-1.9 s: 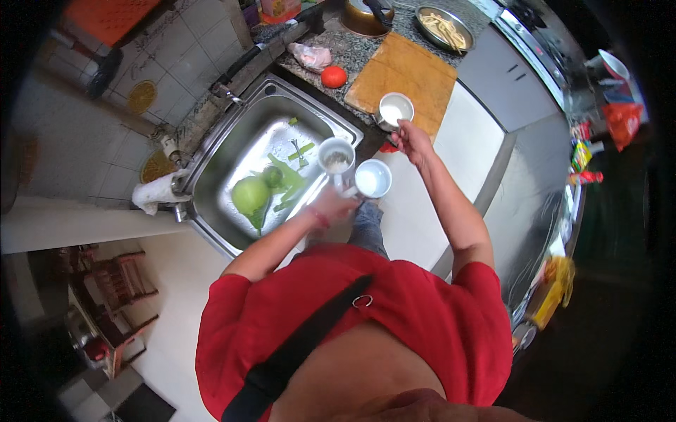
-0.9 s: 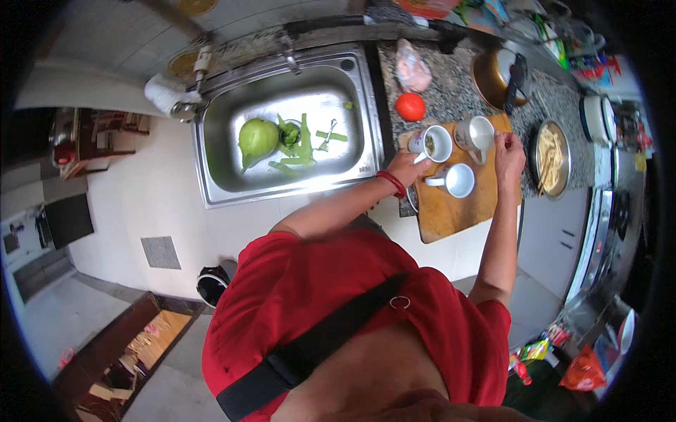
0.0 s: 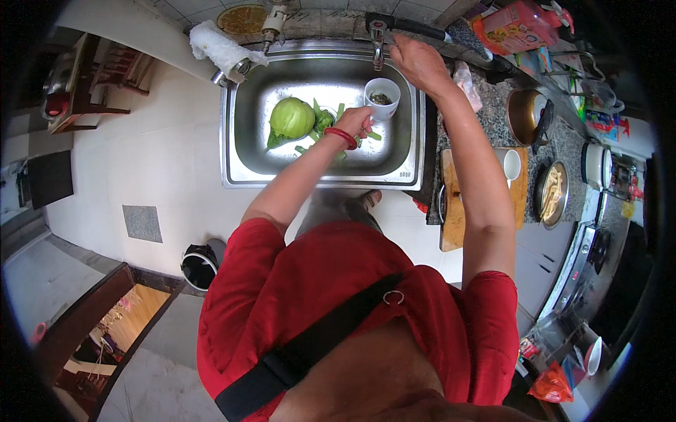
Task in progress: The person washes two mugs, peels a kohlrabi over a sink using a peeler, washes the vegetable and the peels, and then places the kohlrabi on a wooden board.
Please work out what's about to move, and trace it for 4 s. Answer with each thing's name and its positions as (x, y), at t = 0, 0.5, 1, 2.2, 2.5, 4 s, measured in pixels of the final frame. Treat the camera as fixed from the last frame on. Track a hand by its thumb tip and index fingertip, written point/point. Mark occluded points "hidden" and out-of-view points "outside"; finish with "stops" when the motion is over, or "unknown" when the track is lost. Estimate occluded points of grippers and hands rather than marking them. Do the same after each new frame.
white mug with small print: (381, 98) (382, 97) (380, 100) (357, 94) (352, 84) (415, 137)
left hand: (372, 110)/(364, 126) (371, 106)/(365, 121) (371, 106)/(361, 119) (350, 73)/(354, 82) (343, 68)/(359, 81) (392, 149)/(399, 133)
right hand: (392, 47)/(399, 45) (399, 48)/(404, 47) (393, 77)/(395, 78) (345, 113)/(349, 106) (348, 96)/(349, 90) (488, 153)/(494, 150)

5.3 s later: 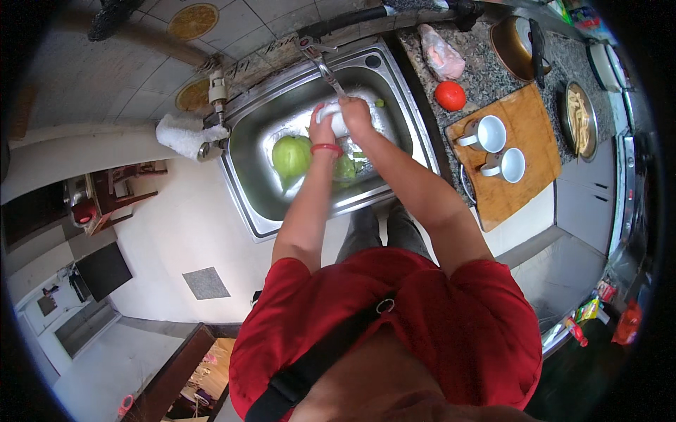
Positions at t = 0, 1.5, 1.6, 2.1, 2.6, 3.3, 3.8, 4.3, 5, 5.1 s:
small white mug with pink flowers: (508, 165) (508, 165) (508, 165) (508, 165) (508, 165) (394, 153) (353, 107) (333, 117) (344, 109) (342, 113)
large cream-white mug: (334, 119) (343, 111) (344, 112) (333, 133) (500, 102) (522, 125) stops
left hand: (330, 111)/(328, 107) (333, 102)/(355, 98) (333, 104)/(356, 102) (305, 133)/(327, 134) (486, 181)/(480, 165) (364, 167)/(371, 175) (347, 130)/(349, 139) (316, 104)/(333, 107) (321, 101)/(334, 106) (326, 95)/(339, 101)
right hand: (337, 99)/(336, 109) (334, 113)/(349, 82) (335, 111)/(353, 78) (351, 114)/(334, 122) (527, 99)/(525, 87) (523, 116)/(544, 107) (352, 106)/(353, 106) (313, 135)/(321, 120) (323, 113)/(332, 114) (323, 124)/(332, 121)

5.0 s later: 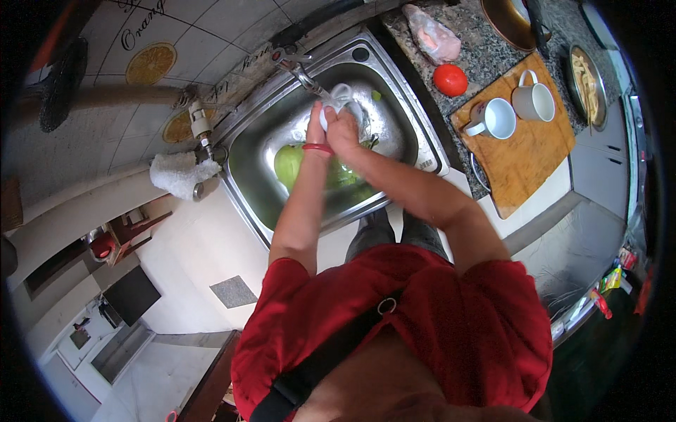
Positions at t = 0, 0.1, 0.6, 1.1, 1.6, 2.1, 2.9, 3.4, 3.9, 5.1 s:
white mug with small print: (494, 118) (494, 118) (494, 118) (494, 118) (494, 118) (494, 118) (414, 153) (368, 168) (328, 168) hidden
small white mug with pink flowers: (340, 111) (339, 115) (336, 116) (340, 125) (344, 103) (353, 118) (370, 149) (347, 161) (304, 142) (329, 350)
large cream-white mug: (533, 101) (533, 101) (533, 101) (533, 101) (533, 101) (533, 101) (533, 101) (533, 101) (536, 104) (391, 89)
chrome faucet lever: (289, 57) (289, 57) (289, 57) (289, 57) (289, 57) (267, 70) (285, 57) (285, 57) hidden hidden
left hand: (316, 104)/(330, 106) (320, 96)/(335, 100) (336, 105)/(327, 101) (334, 111)/(324, 102) (326, 99)/(331, 103) (349, 117)/(351, 123) (352, 140)/(366, 148) (353, 170)/(353, 172) (342, 163)/(320, 161) (344, 330)/(345, 335)
right hand: (319, 117)/(329, 116) (321, 128)/(331, 123) (335, 101)/(342, 103) (329, 102)/(333, 107) (341, 104)/(360, 81) (263, 79)/(280, 44) (420, 157)/(425, 157) (364, 167)/(373, 168) (542, 119)/(559, 109) (398, 103)/(383, 123)

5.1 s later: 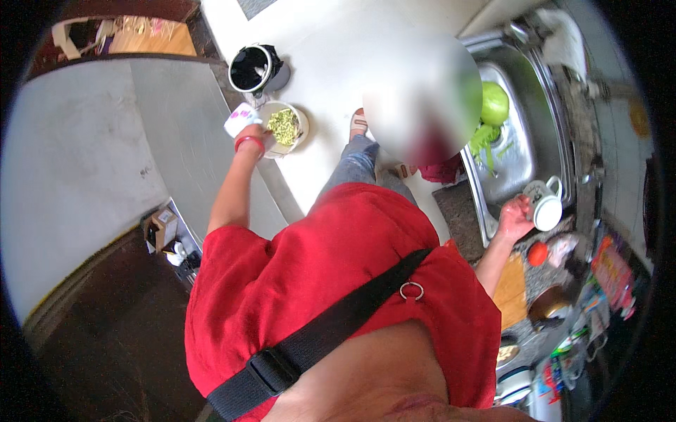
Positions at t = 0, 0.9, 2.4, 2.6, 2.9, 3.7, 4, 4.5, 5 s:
small white mug with pink flowers: (242, 120) (248, 142) outside outside outside hidden hidden hidden hidden
large cream-white mug: (544, 209) (476, 56) outside outside outside hidden hidden hidden hidden
left hand: (271, 133)/(260, 135) (235, 144)/(241, 149) outside outside outside unknown
right hand: (541, 216)/(528, 199) (472, 63)/(486, 71) outside outside outside unknown

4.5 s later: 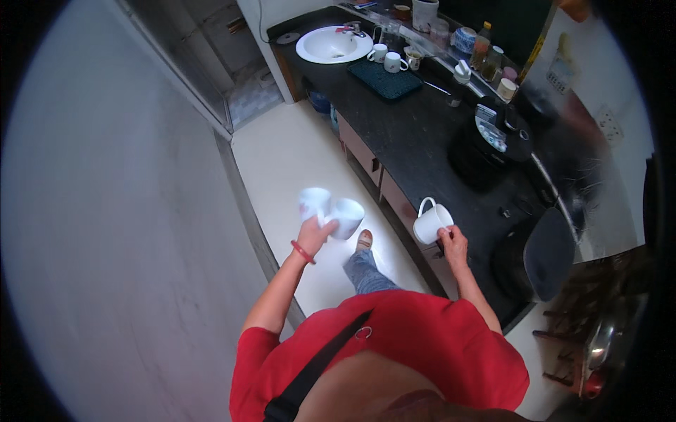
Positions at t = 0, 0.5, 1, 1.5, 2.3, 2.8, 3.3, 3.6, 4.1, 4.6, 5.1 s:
white mug with small print: (345, 218) (348, 100) (362, 74) hidden hidden hidden hidden hidden hidden hidden hidden
small white mug with pink flowers: (314, 205) (346, 80) (381, 77) (380, 81) hidden hidden hidden hidden hidden hidden hidden
large cream-white mug: (432, 224) (405, 120) (407, 94) (402, 89) hidden hidden hidden hidden hidden hidden hidden
left hand: (337, 223)/(333, 226) (350, 105)/(344, 104) (362, 88)/(365, 88) (360, 91)/(364, 92) (394, 145)/(395, 141) (440, 263)/(441, 261) (498, 393)/(499, 391) (493, 374)/(493, 370) (509, 342)/(507, 335) outside (535, 412)/(536, 408)
right hand: (443, 228)/(446, 231) (423, 122)/(409, 128) (413, 104)/(403, 97) (407, 98)/(401, 95) (409, 182)/(410, 185) (409, 296)/(408, 296) (329, 385)/(324, 385) (356, 409)/(351, 407) outside outside outside

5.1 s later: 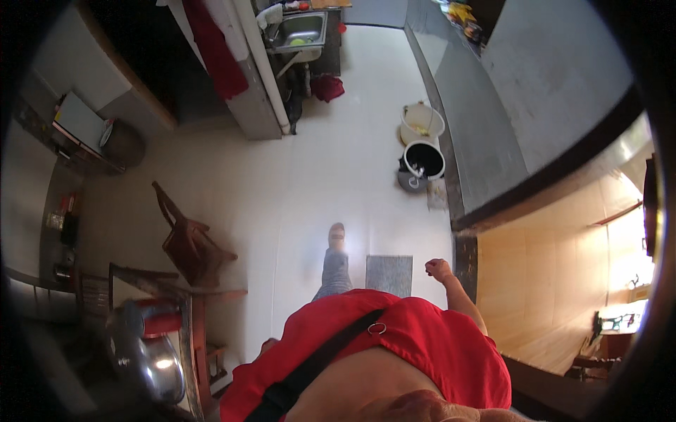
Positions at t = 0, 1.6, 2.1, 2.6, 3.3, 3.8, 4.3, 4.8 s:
partly peeled green vegetable: (297, 43) (297, 43) (297, 43) (293, 47) (291, 59) (290, 45) (301, 29) (307, 23)
metal vegetable peeler: hidden (307, 34) (307, 34) (307, 34) (314, 53) (296, 39) (289, 28) (297, 32)
left hand: (282, 339)/(280, 341) (341, 16)/(340, 18) (341, 18)/(339, 20) (308, 50)/(302, 55) (304, 58)/(299, 69) (292, 49)/(302, 47) (308, 34)/(313, 31) (314, 24)/(317, 29)
right hand: (426, 266)/(426, 268) (417, 65)/(417, 68) (389, 26)/(389, 28) (324, 14)/(325, 16) (311, 55)/(314, 56) (296, 44)/(296, 44) (289, 30)/(288, 34) (295, 34)/(297, 38)

